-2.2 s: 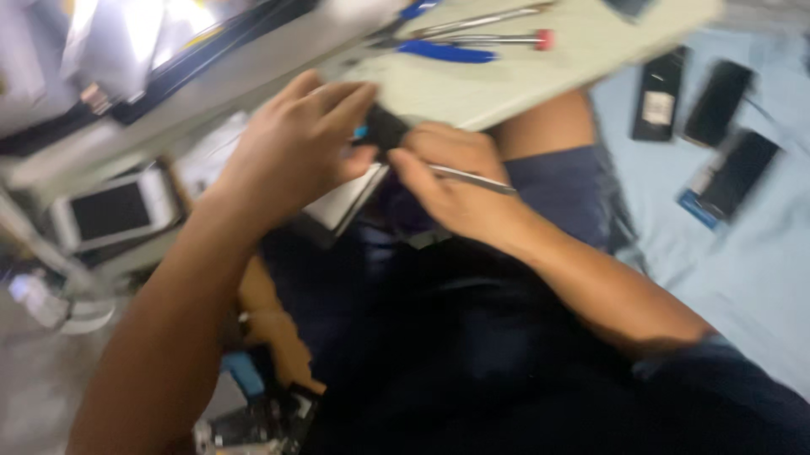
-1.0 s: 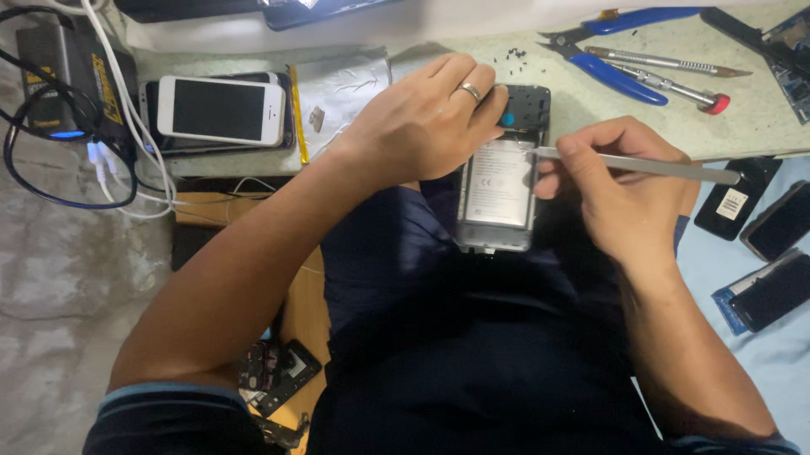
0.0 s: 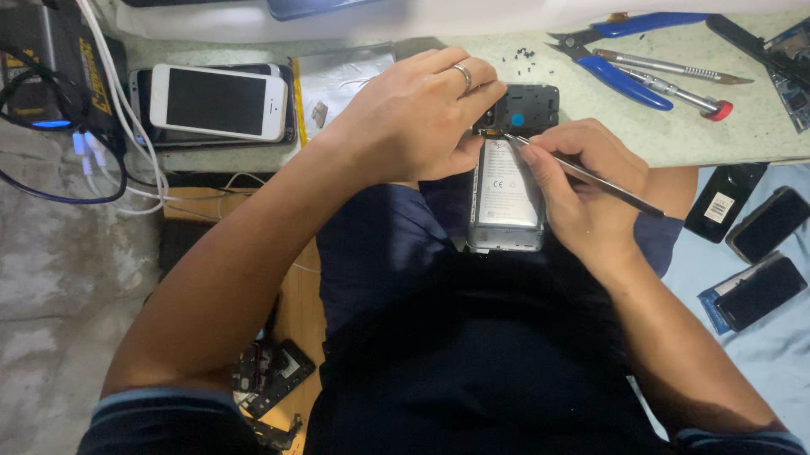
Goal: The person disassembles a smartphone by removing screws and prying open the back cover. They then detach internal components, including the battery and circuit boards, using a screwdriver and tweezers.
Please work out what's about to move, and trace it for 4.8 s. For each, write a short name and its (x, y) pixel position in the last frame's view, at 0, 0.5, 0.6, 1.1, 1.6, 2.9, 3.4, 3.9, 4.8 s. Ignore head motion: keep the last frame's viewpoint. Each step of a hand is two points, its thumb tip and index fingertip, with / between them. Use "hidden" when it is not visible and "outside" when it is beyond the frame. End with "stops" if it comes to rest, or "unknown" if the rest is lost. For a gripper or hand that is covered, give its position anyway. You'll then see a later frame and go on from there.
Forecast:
black plastic motherboard cover: (526, 109) (521, 108) (519, 107) (518, 109) (517, 109) (518, 109) (523, 104) (516, 69) (439, 74)
metal tweezers: (583, 174) (610, 143) (609, 142) (607, 121) (561, 189) (521, 215) (522, 218) (521, 217) (516, 208)
left hand: (473, 136)/(498, 87) (484, 182)/(495, 87) (484, 184)/(493, 88) (489, 187)/(500, 71) (491, 187)/(498, 59) (491, 137)/(500, 72) (497, 132)/(513, 83) (464, 85)/(487, 55) (410, 58)/(402, 36)
right hand: (523, 147)/(537, 151) (545, 129)/(545, 134) (541, 128)/(542, 135) (531, 116)/(537, 125) (507, 156)/(522, 154) (496, 184)/(496, 160) (501, 193)/(495, 161) stops

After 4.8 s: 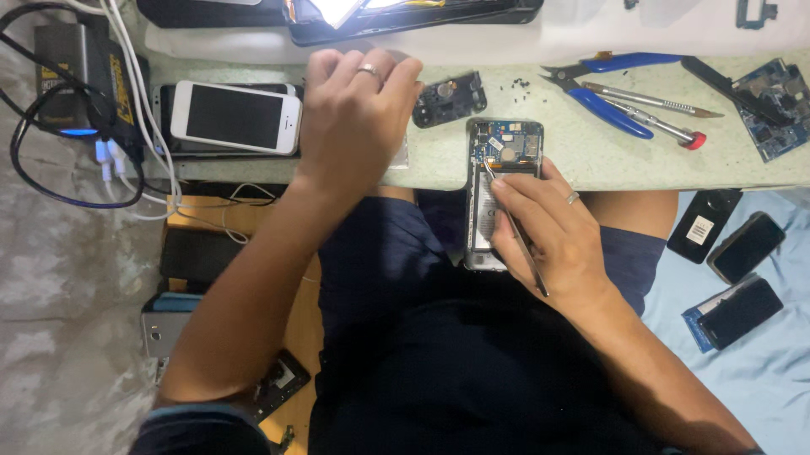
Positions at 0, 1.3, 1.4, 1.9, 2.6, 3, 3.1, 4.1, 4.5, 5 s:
opened smartphone with silver battery: (501, 193) (497, 200) (498, 197) (496, 200) (493, 202) (492, 204) (493, 205) (489, 208) stops
metal tweezers: (515, 229) (602, 178) (588, 148) (543, 120) stops
left hand: (423, 86)/(417, 67) (475, 222)/(483, 214) (476, 223)/(483, 215) (474, 225)/(483, 217) (477, 227)/(483, 216) (477, 231)/(484, 214) (477, 231)/(484, 215) (473, 191)/(494, 212) (474, 194)/(493, 212) (479, 196)/(490, 215)
right hand: (496, 215)/(495, 186) (596, 155)/(606, 151) (584, 146)/(594, 143) (560, 141)/(552, 128) (502, 199)/(505, 184) (486, 196)/(494, 182) (486, 196)/(494, 183) (521, 201)/(523, 185) (513, 204)/(524, 180) (516, 208)/(518, 194)

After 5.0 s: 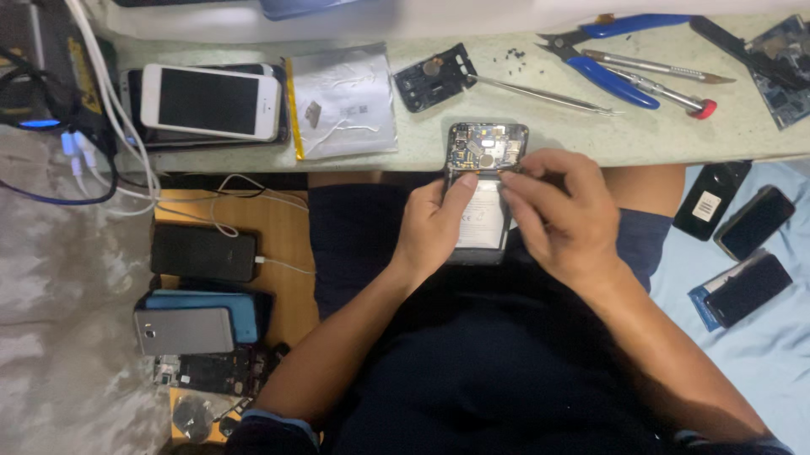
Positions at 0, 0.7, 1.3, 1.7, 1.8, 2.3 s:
left hand: (472, 177)/(484, 196) (474, 180)/(482, 185) (480, 185)/(482, 187) (483, 184)/(483, 186) stops
right hand: (511, 188)/(511, 172) (520, 154)/(531, 133) (489, 178)/(504, 133) (498, 177)/(501, 129) (498, 177)/(502, 127) (508, 167)/(510, 129)

